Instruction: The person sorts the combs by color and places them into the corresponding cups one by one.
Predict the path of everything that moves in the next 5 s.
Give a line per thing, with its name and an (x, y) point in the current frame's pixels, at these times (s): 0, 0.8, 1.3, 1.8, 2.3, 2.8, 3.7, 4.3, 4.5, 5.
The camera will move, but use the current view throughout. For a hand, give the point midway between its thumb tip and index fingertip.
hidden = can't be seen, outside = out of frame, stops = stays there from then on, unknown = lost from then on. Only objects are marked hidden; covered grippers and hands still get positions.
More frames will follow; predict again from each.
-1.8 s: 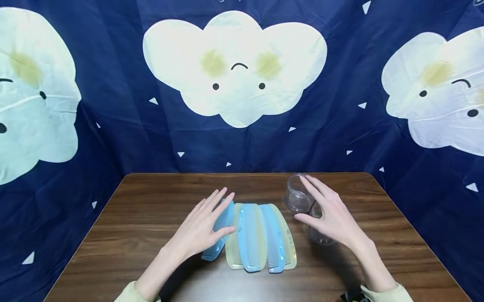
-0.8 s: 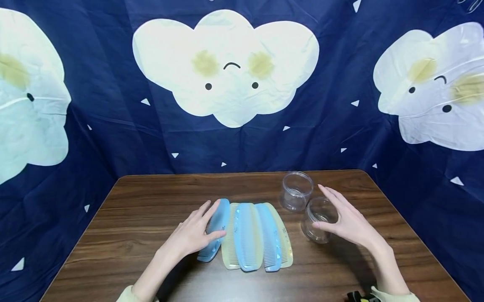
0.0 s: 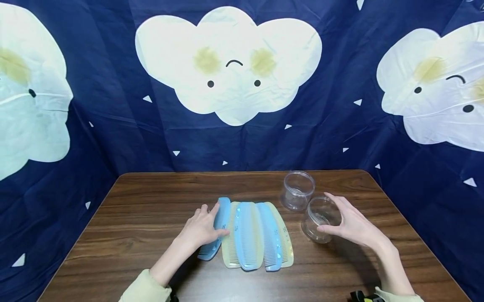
blue plastic comb: (217, 228) (213, 226) (212, 222) (217, 210) (228, 196) (242, 186) (283, 175) (303, 185) (304, 190) (306, 196)
clear plastic cup: (321, 220) (317, 222) (314, 223) (309, 223) (305, 221) (301, 219) stops
left hand: (216, 218) (210, 218) (208, 213) (208, 203) (220, 192) (235, 185) (277, 176) (299, 187) (299, 192) (299, 199)
right hand: (316, 211) (311, 214) (307, 216) (302, 215) (299, 213) (296, 212) (292, 211) stops

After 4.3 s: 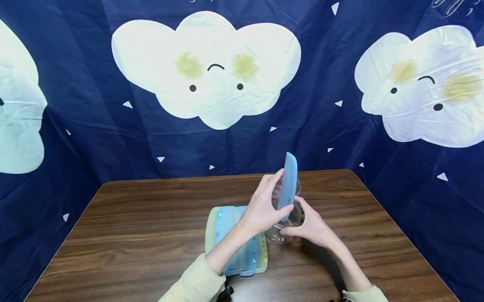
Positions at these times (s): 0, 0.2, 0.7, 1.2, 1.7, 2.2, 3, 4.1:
blue plastic comb: (287, 186) (289, 191) (291, 197) (292, 206) (293, 216) stops
left hand: (282, 188) (284, 193) (283, 200) (285, 206) (273, 200) (244, 195) (228, 206) (219, 224)

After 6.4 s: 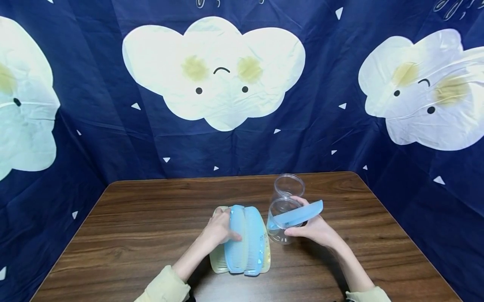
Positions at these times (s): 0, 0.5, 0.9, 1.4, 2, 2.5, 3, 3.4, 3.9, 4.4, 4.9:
blue plastic comb: (236, 239) (238, 237) (238, 236) (238, 223) (243, 205) (254, 187) (272, 176) (288, 178) (296, 191) (298, 198) (298, 212)
left hand: (229, 224) (228, 219) (227, 217) (230, 206) (235, 192) (245, 178) (263, 173) (277, 178) (285, 193) (285, 202) (287, 212)

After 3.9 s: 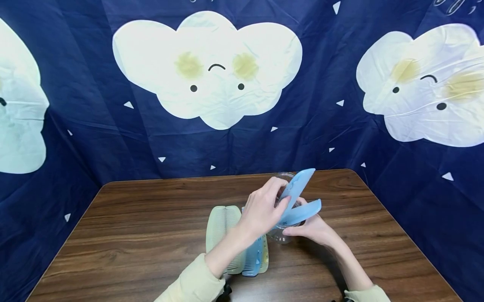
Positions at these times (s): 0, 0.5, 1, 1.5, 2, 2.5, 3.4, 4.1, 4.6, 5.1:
blue plastic comb: (293, 190) (296, 198) (296, 212) stops
left hand: (283, 193) (283, 202) (285, 212) (278, 206) (256, 200) (247, 204) (248, 216) stops

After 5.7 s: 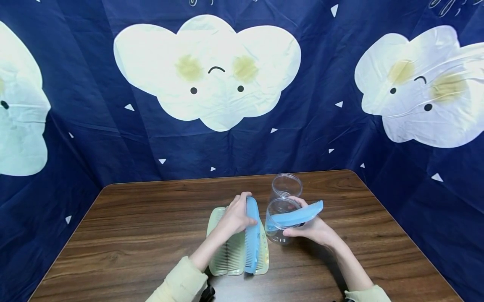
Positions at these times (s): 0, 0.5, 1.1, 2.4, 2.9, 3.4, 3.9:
blue plastic comb: (253, 235) (252, 223) (256, 207) (287, 184) (291, 194) (299, 213) (299, 213)
left hand: (248, 209) (247, 196) (252, 181) (282, 173) (289, 183) (284, 189) (264, 191)

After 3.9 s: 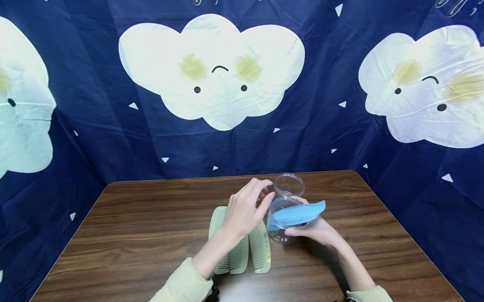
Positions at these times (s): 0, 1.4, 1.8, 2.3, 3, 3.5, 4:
clear plastic cup: (286, 221) (290, 222) (295, 223) (300, 223) (311, 219) (316, 217) (320, 214)
left hand: (266, 190) (219, 203) (213, 208) (211, 213) (211, 220) (213, 226) (214, 229)
right hand: (283, 214) (289, 216) (295, 217) (300, 217) (314, 213) (317, 211) (321, 207)

